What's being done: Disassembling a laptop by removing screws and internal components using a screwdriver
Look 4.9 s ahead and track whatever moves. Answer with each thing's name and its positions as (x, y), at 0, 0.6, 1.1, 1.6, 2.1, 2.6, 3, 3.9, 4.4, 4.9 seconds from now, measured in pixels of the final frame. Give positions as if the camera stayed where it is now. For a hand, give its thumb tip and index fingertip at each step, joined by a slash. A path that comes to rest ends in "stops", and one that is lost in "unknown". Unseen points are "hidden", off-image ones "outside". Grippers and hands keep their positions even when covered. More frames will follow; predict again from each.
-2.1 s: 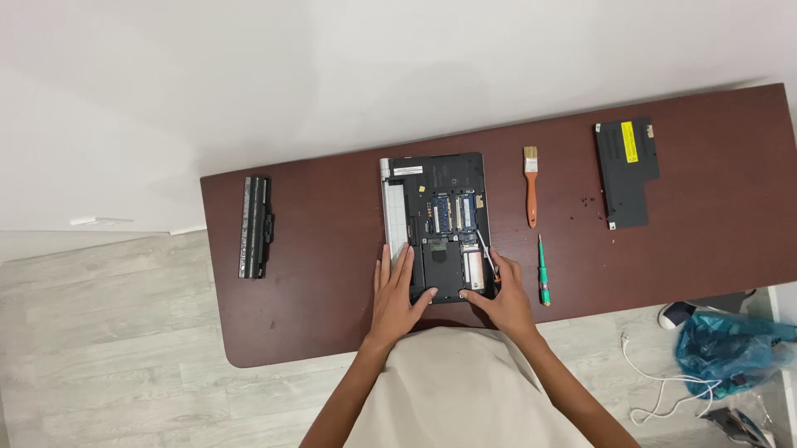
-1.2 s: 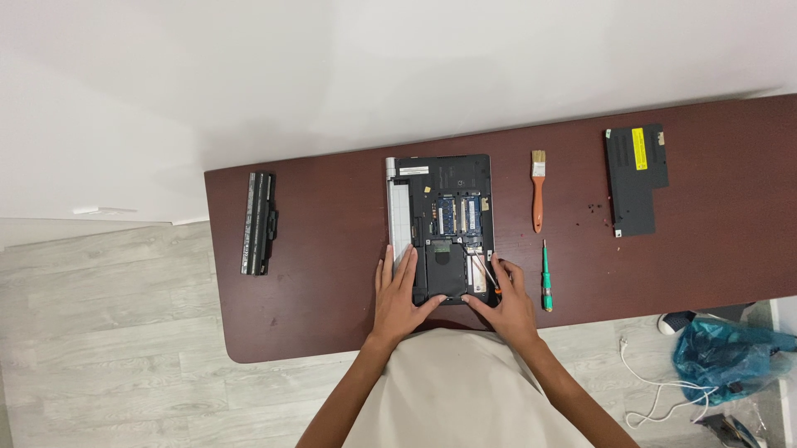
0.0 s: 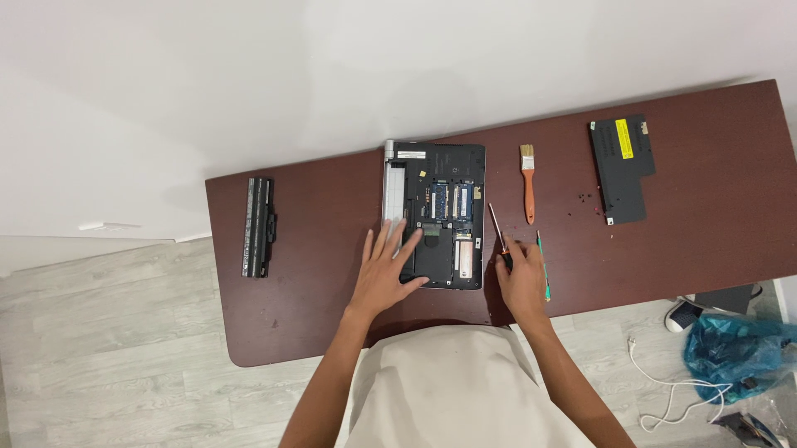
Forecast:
green screwdriver: (544, 266) (544, 266) (544, 266) (544, 266) (544, 266) (544, 266) (544, 266) (510, 285) (476, 299) (461, 309)
left hand: (428, 280)/(421, 229) (424, 283)/(426, 237) (427, 282)/(425, 236) (426, 281)/(425, 227) (426, 280)/(423, 224) (427, 280)/(425, 229) (426, 281)/(425, 232) (426, 283)/(429, 242) stops
right hand: (500, 260)/(505, 237) (447, 281)/(448, 236) (444, 284)/(445, 233) (441, 285)/(439, 230) (440, 283)/(437, 227) (441, 283)/(435, 225) (442, 282)/(437, 228) (514, 299)/(514, 278) (479, 306)/(472, 297) (462, 316)/(457, 310)

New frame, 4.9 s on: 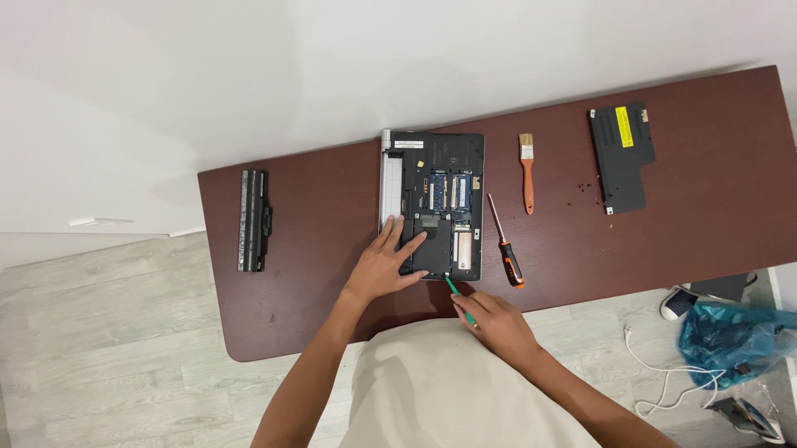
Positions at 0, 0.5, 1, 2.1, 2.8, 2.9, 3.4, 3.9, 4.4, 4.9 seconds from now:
green screwdriver: (460, 301) (464, 282) (452, 297) (446, 288) (455, 263) (454, 263) (466, 293) (467, 297) (468, 291) (468, 273)
left hand: (425, 273)/(427, 234) (425, 273)/(427, 235) (426, 273)/(428, 233) (426, 273)/(428, 232) (421, 266)/(425, 234) (422, 265)/(425, 234) (431, 269)/(422, 226) (438, 268)/(425, 219) (442, 270)/(427, 220) unknown
right hand: (461, 308)/(456, 302) (456, 285)/(452, 279) (451, 310)/(445, 299) (444, 293)/(440, 293) (449, 269)/(447, 279) (449, 268)/(447, 279) (467, 306)/(458, 300) (470, 313)/(456, 298) (470, 299)/(460, 295) (472, 281)/(465, 285)

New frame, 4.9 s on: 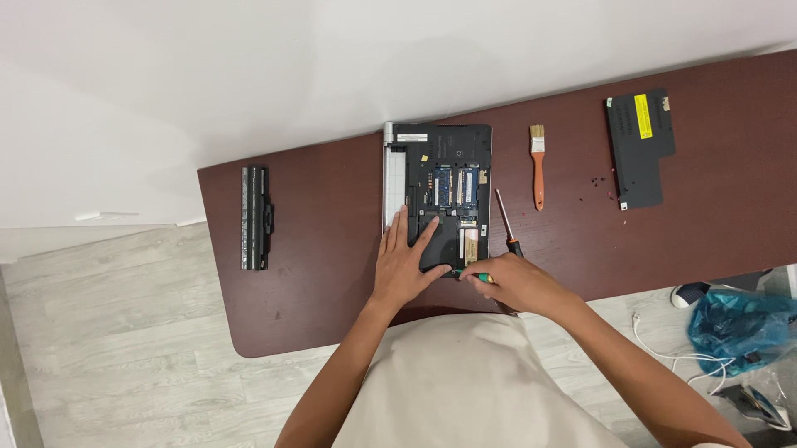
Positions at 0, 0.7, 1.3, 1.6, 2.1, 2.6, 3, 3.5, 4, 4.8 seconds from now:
green screwdriver: (476, 275) (465, 292) (462, 293) (481, 286) (486, 231) (472, 236) (470, 233) (459, 240) (456, 244) (463, 247)
right hand: (479, 284)/(473, 288) (479, 317)/(458, 301) (468, 314)/(459, 306) (481, 298)/(473, 296) (457, 277)/(470, 260) (455, 273)/(461, 255) (455, 272)/(460, 254) (450, 272)/(465, 263) (452, 273)/(466, 264) (451, 273)/(445, 255)

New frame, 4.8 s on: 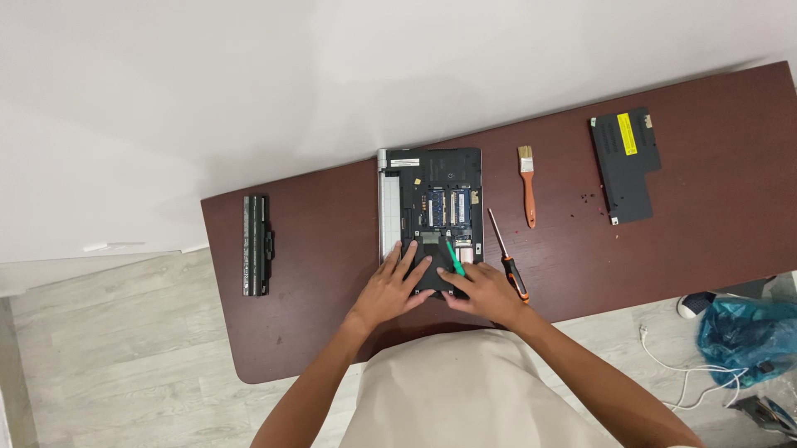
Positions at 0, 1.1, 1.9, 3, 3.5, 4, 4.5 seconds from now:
green screwdriver: (457, 265) (465, 266) (464, 257) (484, 294) (481, 293) (506, 313) (525, 312)
hard drive in black caddy: (435, 265) (436, 264) (435, 263) (448, 301) (445, 299) (448, 307) (458, 331)
left hand: (433, 291)/(433, 258) (433, 290)/(431, 258) (433, 288)/(432, 258) (426, 238)/(425, 231) (428, 235)/(426, 231) (455, 304)/(456, 291) (476, 362)/(477, 347)
right hand: (447, 292)/(439, 274) (449, 294)/(442, 279) (443, 297)/(438, 262) (463, 333)/(465, 294) (457, 332)/(460, 295) (465, 327)/(469, 313) (492, 317)/(487, 336)

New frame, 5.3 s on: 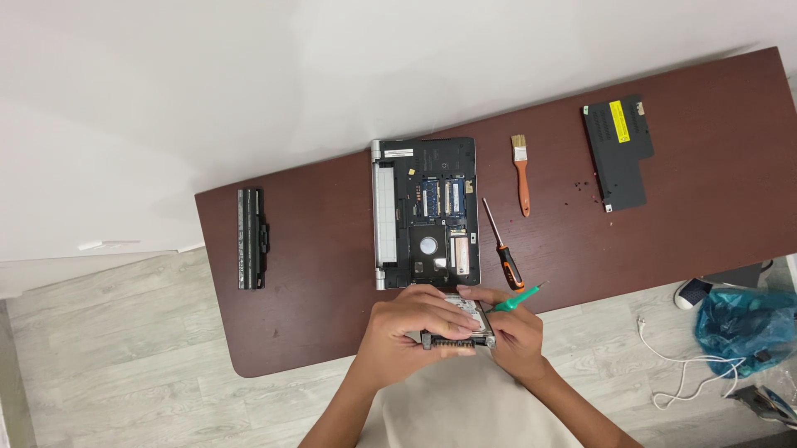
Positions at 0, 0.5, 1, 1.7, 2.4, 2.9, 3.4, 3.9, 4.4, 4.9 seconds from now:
green screwdriver: (513, 302) (480, 276) (477, 265) (470, 257) stops
hard drive in black caddy: (457, 322) (437, 282) (435, 266) (432, 258) stops
left hand: (477, 356)/(464, 338) (427, 255)/(430, 248) (424, 240)/(426, 235) (423, 231)/(425, 225) (417, 234)/(404, 205) (419, 239)/(407, 211) stops
right hand: (474, 321)/(479, 330) (458, 302)/(457, 298) (454, 286)/(452, 278) (447, 277)/(444, 270) (449, 276)/(446, 273) (448, 280)/(446, 276) (448, 278)/(445, 273) (448, 279)/(445, 274) (448, 279)/(446, 278) (447, 278)/(443, 271)

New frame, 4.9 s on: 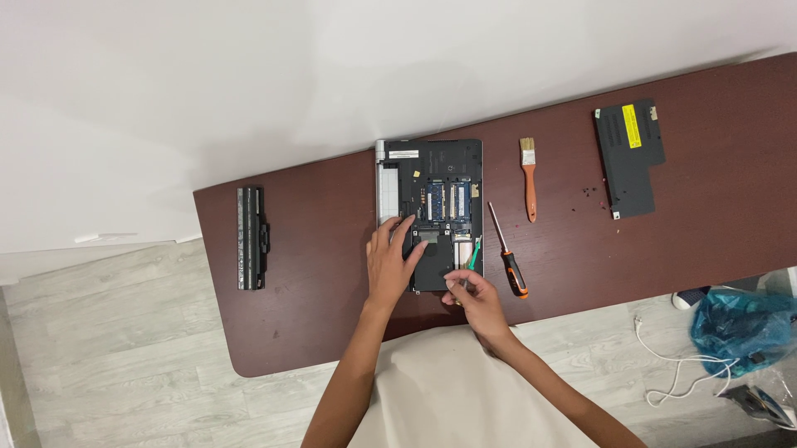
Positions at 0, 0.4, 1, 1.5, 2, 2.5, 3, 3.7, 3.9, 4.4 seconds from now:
left hand: (426, 244)/(413, 217) (426, 243)/(413, 217) (426, 242)/(413, 218) (426, 237)/(413, 216) (426, 239)/(414, 217) (424, 285)/(416, 247) (425, 282)/(419, 248) (420, 278)/(423, 251) (428, 277)/(424, 249) (434, 278)/(425, 250)
right hand: (450, 284)/(446, 277) (449, 282)/(445, 273) (450, 283)/(449, 283) (451, 279)/(449, 275) (460, 298)/(451, 286) (439, 284)/(437, 258) (437, 282)/(436, 256) (445, 282)/(440, 259) (450, 279)/(442, 257) (447, 280)/(434, 257)

